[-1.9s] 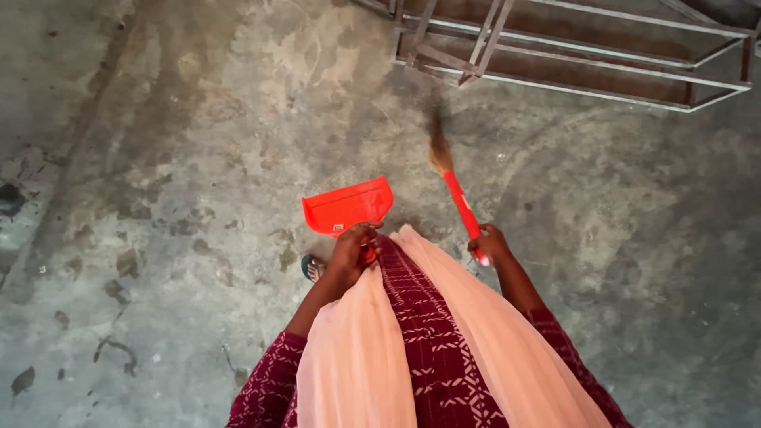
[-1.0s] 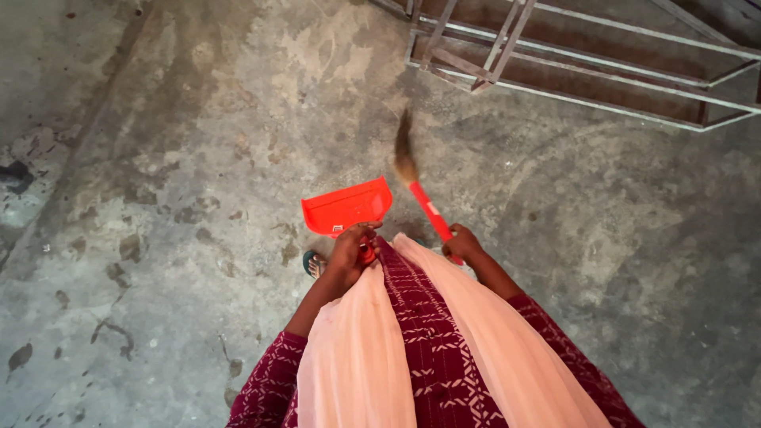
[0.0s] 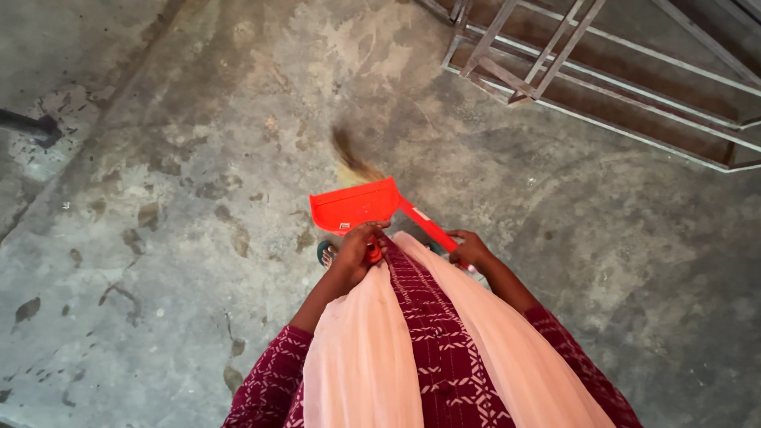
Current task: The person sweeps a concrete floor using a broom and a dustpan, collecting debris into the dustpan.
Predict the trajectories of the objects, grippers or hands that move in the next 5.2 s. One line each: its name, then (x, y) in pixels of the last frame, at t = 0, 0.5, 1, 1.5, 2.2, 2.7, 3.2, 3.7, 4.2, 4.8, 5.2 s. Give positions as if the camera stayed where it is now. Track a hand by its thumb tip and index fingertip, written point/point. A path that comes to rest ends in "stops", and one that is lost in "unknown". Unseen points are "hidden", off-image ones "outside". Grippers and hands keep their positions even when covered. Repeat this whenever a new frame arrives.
grass broom with red handle: (402, 203) (403, 194) (470, 199) (422, 178) (513, 163) (428, 143) (454, 191) (435, 184) (416, 197) (411, 224) (433, 209)
left hand: (374, 227)/(384, 226) (371, 228)/(379, 225) (355, 228)/(365, 225) (364, 234)/(374, 230) (381, 223)/(391, 224) (377, 232)/(386, 229) (383, 233)/(392, 231) (377, 232)/(388, 234) (374, 241)/(384, 240) (373, 243)/(384, 241) (367, 245)/(379, 243)
right hand: (452, 259)/(446, 235) (440, 249)/(439, 229) (460, 230)/(462, 235) (444, 232)/(448, 220) (493, 185)/(497, 184) (465, 197)/(464, 180) (459, 243)/(464, 223) (467, 251)/(472, 233) (438, 255)/(445, 241) (425, 279)/(430, 261) (432, 276)/(441, 260)

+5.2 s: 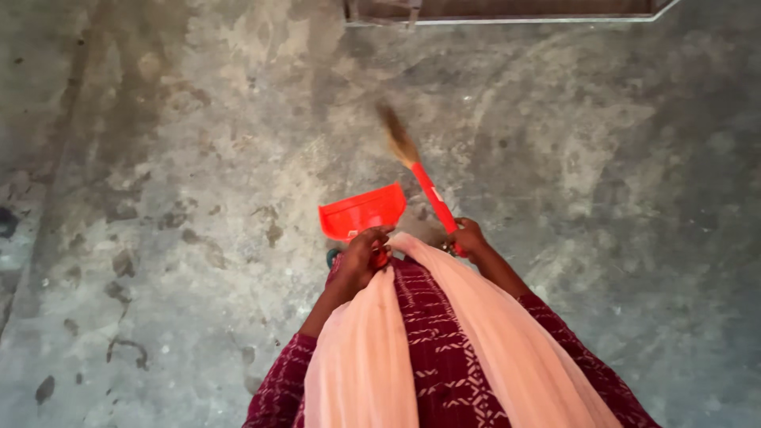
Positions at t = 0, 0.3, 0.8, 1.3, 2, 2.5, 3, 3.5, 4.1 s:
red plastic dustpan: (364, 215) (358, 217) (381, 219) (383, 224) (390, 219) (379, 219) (382, 212) (399, 210) (390, 217)
grass broom with red handle: (421, 176) (434, 192) (448, 177) (440, 186) (442, 183) (456, 203) (472, 189) (459, 179) (457, 187)
left hand: (380, 235)/(390, 229) (374, 235)/(382, 230) (397, 235)/(405, 233) (398, 239)/(409, 239) (406, 237)/(416, 237) (395, 239)/(401, 238) (399, 235)/(406, 233) (416, 234)/(424, 234) (408, 236)/(417, 232)
right hand: (445, 239)/(447, 220) (444, 244)/(446, 240) (458, 243)/(465, 224) (472, 247)/(475, 228) (463, 246)/(469, 224) (453, 259)/(463, 240) (467, 261)/(481, 240) (479, 250)/(487, 231) (486, 250)/(491, 230)

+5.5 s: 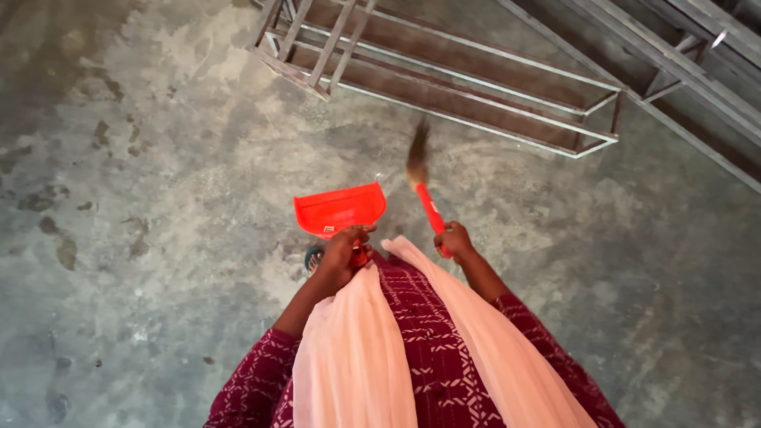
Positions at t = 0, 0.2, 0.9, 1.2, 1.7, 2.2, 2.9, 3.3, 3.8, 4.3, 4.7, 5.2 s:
red plastic dustpan: (342, 213) (343, 212) (337, 216) (334, 216) (330, 214) (327, 217) (324, 215) (322, 217) (329, 226) (344, 220) (347, 204) (351, 204)
grass broom with red handle: (423, 193) (406, 182) (383, 198) (408, 174) (377, 181) (392, 187) (378, 190) (354, 184) (362, 194) (387, 173) (386, 189) (400, 192)
left hand: (362, 231)/(371, 227) (365, 235)/(374, 233) (358, 236)/(367, 233) (355, 236)/(366, 232) (348, 229)/(362, 228) (348, 232)/(360, 231) (349, 227)/(360, 226) (347, 228)/(356, 228) (354, 229)/(360, 224) (369, 224)/(375, 219) stops
right hand: (435, 241)/(440, 225) (439, 230)/(438, 218) (430, 254)/(429, 236) (441, 248)/(447, 227) (424, 232)/(421, 213) (424, 248)/(425, 226) (415, 246)/(415, 227) (417, 234)/(413, 214) (418, 221)/(410, 206) (430, 215)/(425, 197) (437, 228)/(433, 216) (425, 239)/(426, 235)

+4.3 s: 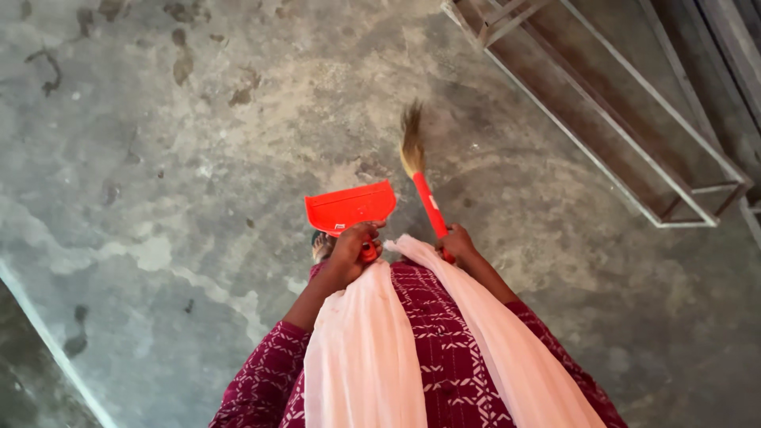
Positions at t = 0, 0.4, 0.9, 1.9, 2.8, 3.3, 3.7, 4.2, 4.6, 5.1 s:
red plastic dustpan: (352, 210) (363, 197) (367, 200) (366, 201) (377, 221) (369, 217) (371, 213) (383, 222) (384, 225) (400, 241)
grass broom with red handle: (422, 185) (412, 200) (423, 210) (443, 239) (448, 253) (435, 248) (449, 288) (446, 264) (458, 292) (473, 279)
left hand: (373, 226)/(381, 225) (376, 222)/(385, 224) (371, 224)/(381, 228) (361, 224)/(369, 232) (347, 272)/(367, 253) (361, 239)/(366, 244) (362, 235)/(366, 242) (373, 251)/(377, 254) (370, 260)/(382, 259) (393, 270)/(397, 277)
right hand: (437, 246)/(444, 227) (436, 262)/(439, 249) (419, 265)/(424, 262) (424, 306)/(427, 297) (411, 312)/(423, 306) (401, 303)/(414, 295) (396, 324)/(415, 323) (392, 328)/(413, 321) (412, 326)/(431, 322) (420, 336)/(438, 330)

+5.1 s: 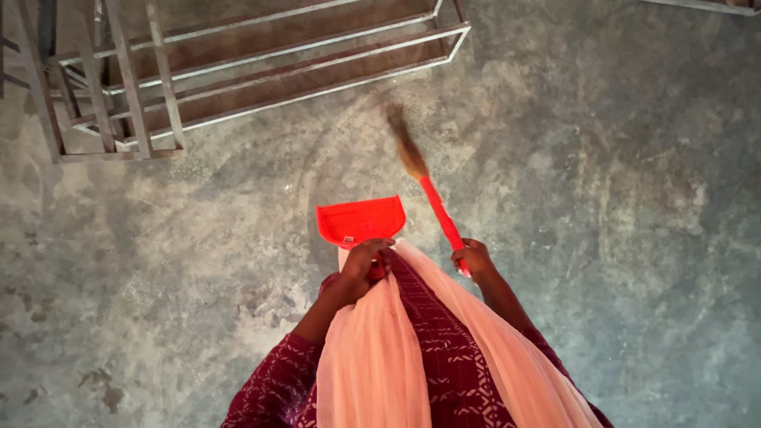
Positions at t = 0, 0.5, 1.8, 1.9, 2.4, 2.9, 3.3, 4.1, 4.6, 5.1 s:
red plastic dustpan: (361, 224) (352, 219) (306, 220) (312, 216) (345, 218) (345, 222) (348, 222) (329, 239) (331, 235) (337, 234)
grass broom with red handle: (428, 187) (398, 182) (357, 155) (359, 161) (492, 178) (427, 188) (424, 175) (378, 174) (428, 185) (380, 186)
left hand: (382, 243)/(390, 243) (370, 238)/(380, 238) (326, 233)/(334, 227) (331, 231)/(340, 225) (361, 235)/(370, 233) (363, 240)/(371, 235) (368, 237)/(376, 236) (351, 249)/(360, 244) (354, 247)/(363, 242) (359, 245)/(370, 242)
right hand: (451, 256)/(454, 239) (439, 243)/(439, 224) (399, 192)/(396, 183) (407, 198)/(403, 188) (486, 223)/(489, 223) (445, 237)/(446, 231) (465, 234)/(463, 220) (435, 221)/(431, 206) (443, 226)/(446, 228) (435, 230)/(430, 221)

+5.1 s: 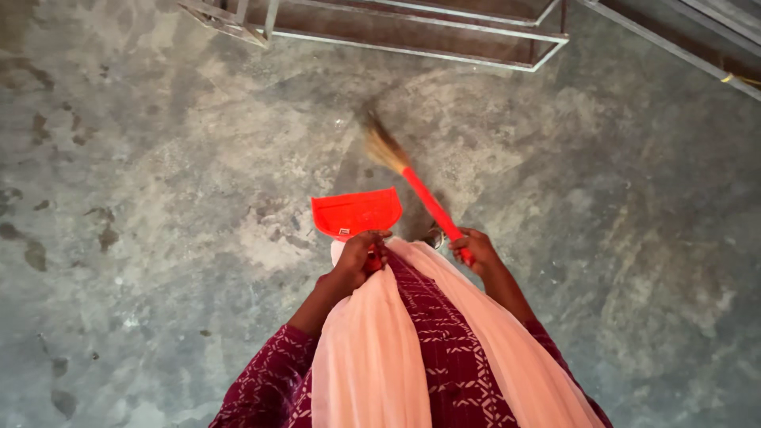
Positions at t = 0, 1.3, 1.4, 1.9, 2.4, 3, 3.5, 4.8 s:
red plastic dustpan: (358, 215) (367, 208) (368, 209) (368, 212) (374, 211) (361, 215) (364, 208) (375, 199)
grass broom with red handle: (414, 181) (488, 219) (491, 226) (416, 214) (504, 235) (451, 202) (425, 210) (425, 191)
left hand: (376, 234)/(387, 235) (381, 232)/(389, 231) (381, 234)/(388, 232) (379, 236)/(386, 235) (381, 232)/(384, 236) (368, 236)/(377, 237) (377, 229)/(386, 228) (386, 220)/(393, 222)
right hand: (452, 245)/(450, 233) (486, 275)/(498, 263) (483, 272)/(494, 260) (457, 278)/(458, 259) (491, 278)/(498, 272) (470, 271)/(471, 256) (438, 261)/(442, 249) (464, 261)/(466, 248)

